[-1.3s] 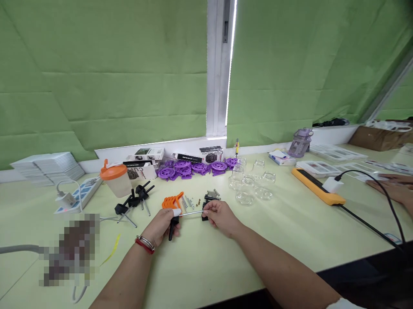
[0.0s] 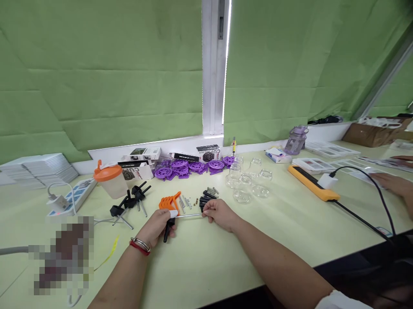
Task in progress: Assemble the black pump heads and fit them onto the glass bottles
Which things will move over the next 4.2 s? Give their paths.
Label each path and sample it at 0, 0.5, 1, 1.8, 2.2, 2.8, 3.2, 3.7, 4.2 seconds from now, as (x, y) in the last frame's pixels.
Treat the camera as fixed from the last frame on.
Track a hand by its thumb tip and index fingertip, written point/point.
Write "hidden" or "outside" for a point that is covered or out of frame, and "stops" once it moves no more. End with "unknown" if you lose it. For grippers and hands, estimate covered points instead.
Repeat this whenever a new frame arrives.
right hand: (204, 213)/(204, 212) (205, 211)/(205, 209) (202, 211)/(202, 211) (202, 210)/(202, 211) (202, 209)/(202, 212) (202, 208)/(206, 215) (202, 207)/(204, 212) stops

